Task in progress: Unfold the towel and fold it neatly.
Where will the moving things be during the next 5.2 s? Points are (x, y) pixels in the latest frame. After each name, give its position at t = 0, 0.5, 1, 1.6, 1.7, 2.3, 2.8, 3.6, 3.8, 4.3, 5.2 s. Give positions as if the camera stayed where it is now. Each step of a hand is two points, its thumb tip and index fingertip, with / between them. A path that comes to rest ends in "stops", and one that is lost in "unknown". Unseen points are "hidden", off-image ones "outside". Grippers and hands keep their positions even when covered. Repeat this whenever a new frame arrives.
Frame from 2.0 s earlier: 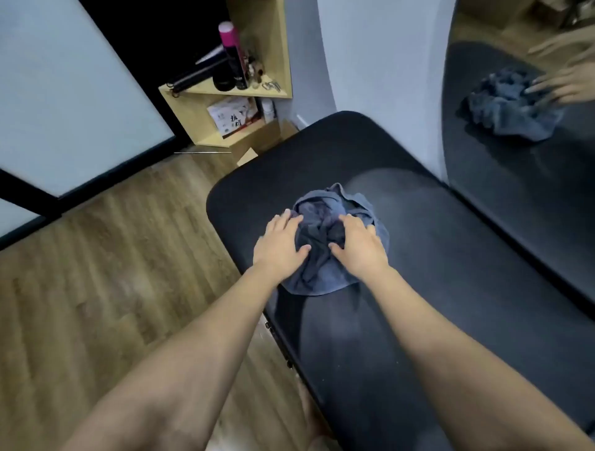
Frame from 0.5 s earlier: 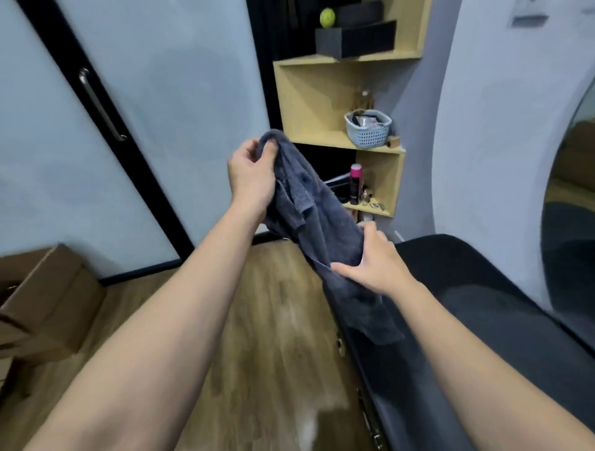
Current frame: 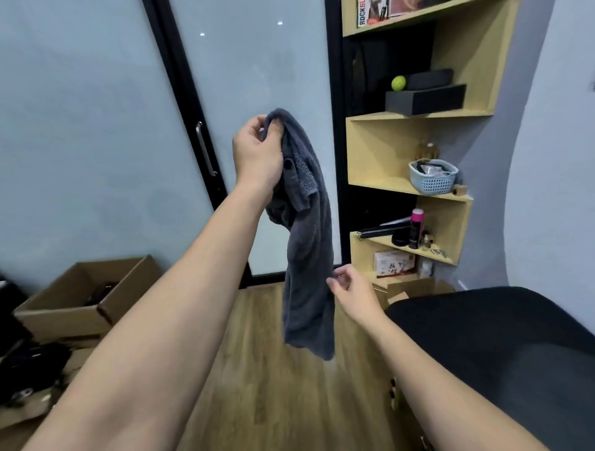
blue-gray towel: (307, 232) (254, 277) (231, 302) (257, 308) (275, 317) (394, 267) (490, 247) outside (572, 324) outside outside
left hand: (277, 120)/(282, 125) (203, 155)/(193, 153) (221, 175)/(212, 204) (218, 250)/(216, 240) (208, 258)/(205, 259) (308, 204)/(314, 218) (422, 133)/(412, 148) (508, 169)/(483, 183) (484, 235)/(467, 243) (413, 360)/(414, 361) (465, 399)/(437, 373)
right hand: (326, 280)/(334, 273) (287, 270)/(296, 264) (229, 250)/(224, 240) (262, 186)/(257, 183) (291, 170)/(290, 167) (505, 139)/(517, 138) outside outside outside outside outside

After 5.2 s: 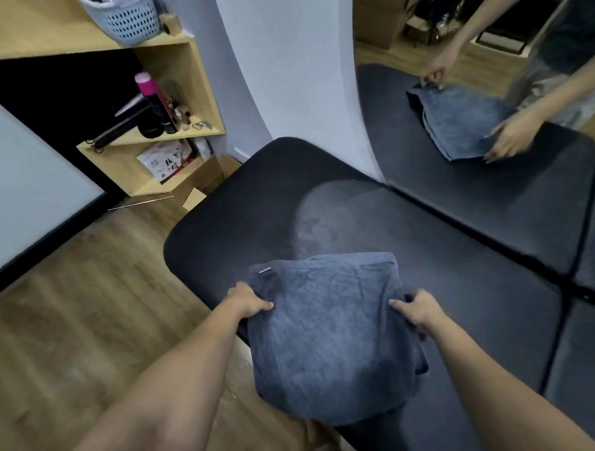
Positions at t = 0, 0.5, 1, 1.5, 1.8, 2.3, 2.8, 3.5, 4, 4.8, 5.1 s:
blue-gray towel: (333, 333) (331, 336) (330, 348) (333, 359) (341, 372) (323, 362) (290, 80) (303, 316) (307, 357) (299, 277) (300, 277)
left hand: (274, 305)/(244, 291) (280, 362)/(266, 358) (272, 415)/(267, 421) (242, 403)/(241, 425) (254, 430)/(260, 437) (206, 351)/(206, 362) outside (213, 380)/(213, 369) (209, 440)/(211, 446) (239, 293)/(226, 304) (242, 296)/(232, 298)
right hand: (388, 301)/(409, 300) (398, 356)/(425, 352) (401, 381)/(417, 390) (405, 396)/(423, 402) (430, 413)/(450, 430) (422, 343)/(429, 358) outside (408, 364)/(411, 356) (418, 418)/(423, 424) (366, 296)/(382, 308) (361, 293)/(369, 297)

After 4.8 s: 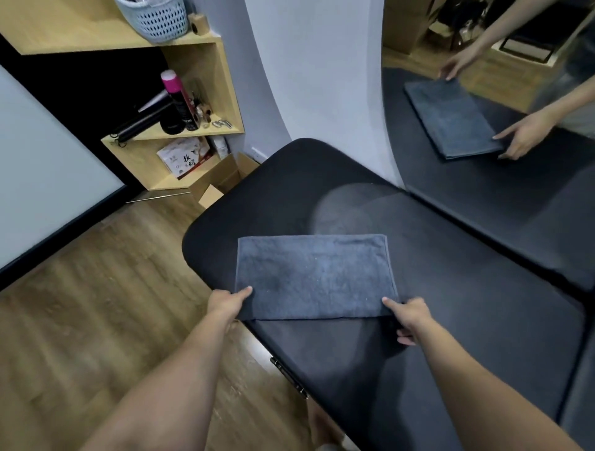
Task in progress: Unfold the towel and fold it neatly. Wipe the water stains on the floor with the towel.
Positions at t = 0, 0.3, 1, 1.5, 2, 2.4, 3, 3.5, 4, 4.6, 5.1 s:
blue-gray towel: (314, 277) (316, 276) (288, 251) (276, 281) (284, 222) (276, 233) (281, 290) (275, 247) (144, 212) outside outside
left hand: (254, 289)/(240, 299) (258, 292)/(247, 294) (261, 284)/(264, 281) (257, 306)/(253, 304) (249, 216)/(250, 216) (257, 266)/(255, 264) (260, 273)/(258, 258) (268, 235)/(262, 225) (111, 173)/(108, 149) outside outside
right hand: (381, 300)/(396, 312) (376, 297)/(383, 301) (273, 287)/(262, 268) (300, 317)/(313, 289) (321, 216)/(321, 209) (323, 254)/(331, 241) (304, 297)/(312, 299) (277, 227)/(273, 211) (88, 117)/(135, 132) outside outside

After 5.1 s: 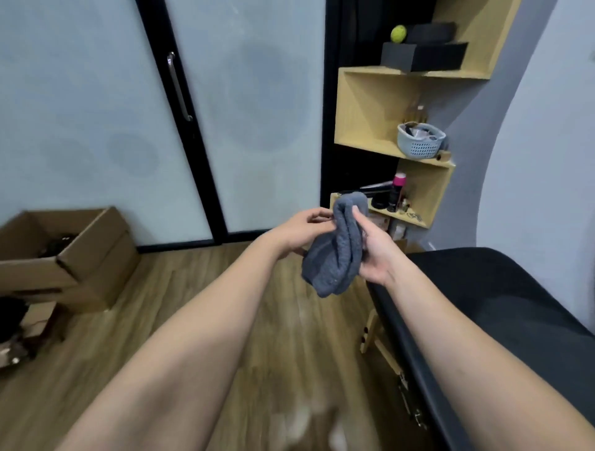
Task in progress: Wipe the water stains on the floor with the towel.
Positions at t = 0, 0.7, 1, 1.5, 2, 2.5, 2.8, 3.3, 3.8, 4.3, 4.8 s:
blue-gray towel: (337, 246) (305, 352) (288, 393) (223, 429) (201, 417) (190, 384) (188, 387) (176, 381) (210, 381) (210, 411) (202, 432)
left hand: (338, 221)/(339, 220) (275, 342)/(264, 329) (229, 414)/(206, 386) outside outside/(115, 424) (107, 417)/(103, 399) (106, 402)/(107, 385) (109, 382)/(113, 367) (169, 395)/(170, 381) (162, 391)/(157, 387) (162, 391)/(158, 387)
right hand: (349, 208)/(326, 219) (301, 321)/(299, 317) (280, 365)/(281, 356) (219, 397)/(230, 391) (198, 389)/(213, 382) (190, 363)/(201, 362) (192, 366)/(202, 365) (182, 362)/(192, 362) (214, 372)/(218, 367) (193, 423)/(212, 399) (182, 450)/(194, 423)

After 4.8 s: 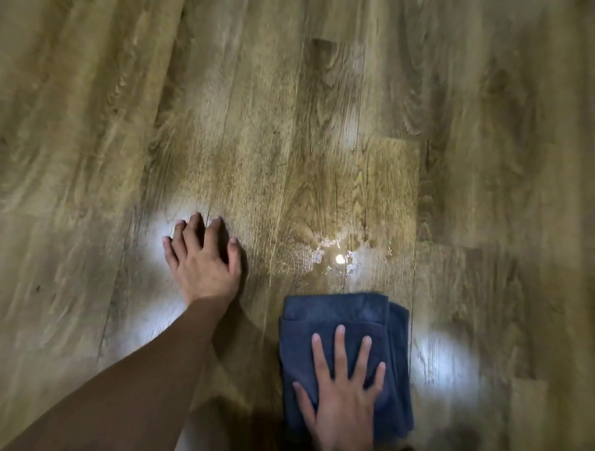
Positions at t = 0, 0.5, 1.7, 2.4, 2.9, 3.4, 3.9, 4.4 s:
blue-gray towel: (344, 365) (305, 239) (306, 159) (316, 309) (283, 145) (280, 247) (274, 193) (275, 178)
left hand: (230, 241)/(215, 223) (229, 241)/(214, 223) (228, 248)/(215, 224) (213, 198)/(180, 163) (214, 196)/(182, 163) (214, 195)/(182, 162) (209, 183)/(185, 163) (213, 192)/(182, 161)
right hand: (295, 388)/(318, 333) (260, 240)/(279, 207) (264, 153)/(284, 130) (272, 325)/(286, 285) (238, 143)/(257, 117) (240, 264)/(252, 228) (229, 193)/(246, 167) (235, 188)/(247, 161)

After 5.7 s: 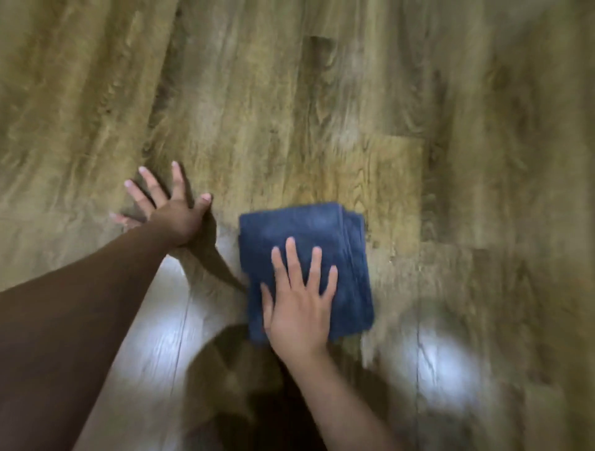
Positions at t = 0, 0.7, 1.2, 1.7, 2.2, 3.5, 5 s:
blue-gray towel: (306, 272) (507, 244) (410, 314) (529, 260) (321, 338) (282, 315) (337, 156)
left hand: (209, 193)/(180, 165) (329, 225)/(295, 171) (331, 227)/(299, 170) (331, 226)/(297, 169) (326, 203)/(296, 174) (288, 162)/(273, 171) (274, 179)/(254, 164)
right hand: (265, 287)/(280, 252) (480, 216)/(505, 214) (375, 317)/(390, 287) (505, 225)/(532, 228) (272, 358)/(291, 315) (229, 345)/(235, 303) (295, 161)/(317, 133)

